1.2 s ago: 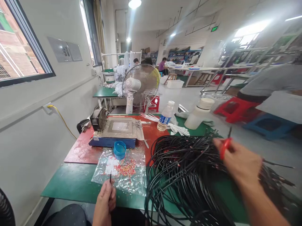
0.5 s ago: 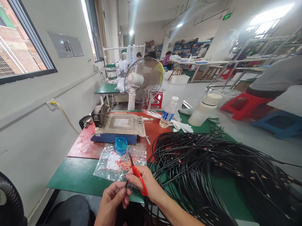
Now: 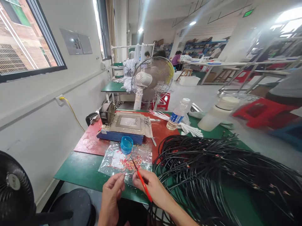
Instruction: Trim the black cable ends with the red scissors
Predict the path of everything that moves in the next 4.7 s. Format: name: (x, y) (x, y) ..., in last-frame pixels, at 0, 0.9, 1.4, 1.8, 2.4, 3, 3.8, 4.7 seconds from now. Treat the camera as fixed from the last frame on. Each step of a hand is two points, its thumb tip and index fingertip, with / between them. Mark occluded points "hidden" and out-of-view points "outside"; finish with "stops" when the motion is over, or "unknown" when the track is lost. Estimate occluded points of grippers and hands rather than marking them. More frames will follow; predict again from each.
red-handled scissors: (141, 178) (137, 192) (142, 175) (138, 175) (136, 179) (135, 179) (137, 179) (129, 199)
single black cable: (131, 181) (129, 182) (132, 180) (131, 182) (130, 184) (128, 184) (129, 184) (122, 181)
left hand: (124, 175)/(126, 175) (125, 176)/(125, 175) (128, 179)/(131, 178) (129, 179)/(131, 180) (128, 180)/(131, 181) (127, 179)/(130, 186) (128, 179)/(131, 187) (123, 176)/(126, 176)
right hand: (132, 180)/(135, 184) (129, 190)/(143, 198) (134, 170)/(135, 184) (130, 172)/(132, 185) (130, 173)/(131, 190) (127, 176)/(131, 190) (131, 174)/(132, 191) (129, 193)/(124, 191)

